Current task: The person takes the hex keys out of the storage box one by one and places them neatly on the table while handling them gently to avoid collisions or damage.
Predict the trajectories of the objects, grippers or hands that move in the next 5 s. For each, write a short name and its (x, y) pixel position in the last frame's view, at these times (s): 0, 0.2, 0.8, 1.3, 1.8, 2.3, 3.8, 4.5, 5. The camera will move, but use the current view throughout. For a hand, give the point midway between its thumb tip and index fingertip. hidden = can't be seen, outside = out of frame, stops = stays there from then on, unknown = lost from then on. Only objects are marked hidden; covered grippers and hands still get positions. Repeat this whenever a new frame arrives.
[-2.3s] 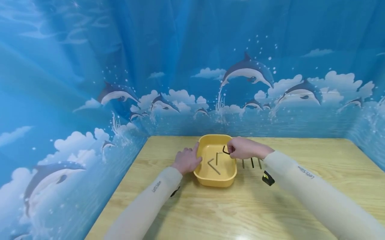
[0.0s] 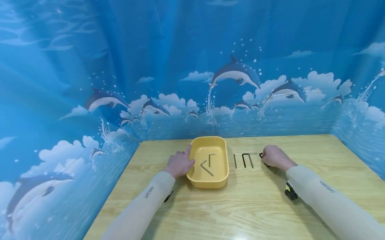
right hand: (266, 160) (265, 159) (264, 158) (260, 160) (262, 156) (250, 153) (204, 151) (208, 160) (209, 159)

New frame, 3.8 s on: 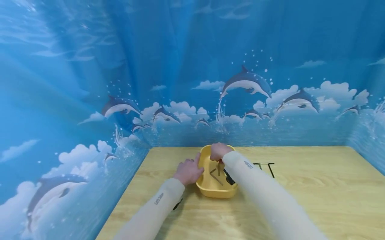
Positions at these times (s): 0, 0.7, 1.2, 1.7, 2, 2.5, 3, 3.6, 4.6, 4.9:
small silver hex key: (219, 170) (219, 170) (220, 168) (222, 164) (223, 162) (229, 158) (245, 163) (272, 169) (280, 169) (280, 168)
right hand: (213, 158) (218, 168) (218, 167) (217, 159) (219, 159) (230, 155) (246, 162) (274, 168) (283, 174) (282, 170)

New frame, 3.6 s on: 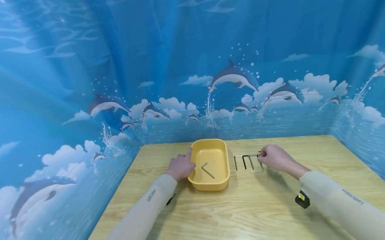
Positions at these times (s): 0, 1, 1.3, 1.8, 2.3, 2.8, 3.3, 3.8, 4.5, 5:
right hand: (262, 160) (271, 165) (270, 162) (269, 160) (268, 159) (264, 157) (242, 155) (218, 155) (204, 165) (208, 172)

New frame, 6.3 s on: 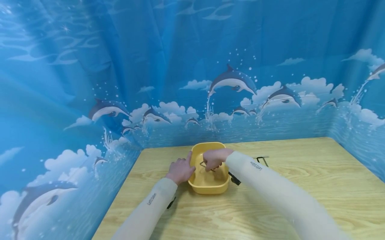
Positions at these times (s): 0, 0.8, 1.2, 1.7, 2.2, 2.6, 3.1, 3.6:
large silver hex key: (205, 167) (229, 160) (244, 158) (263, 158) (274, 160) stops
right hand: (210, 170) (235, 162) (249, 162) (267, 162) (277, 164) (278, 166) (277, 165) (275, 166)

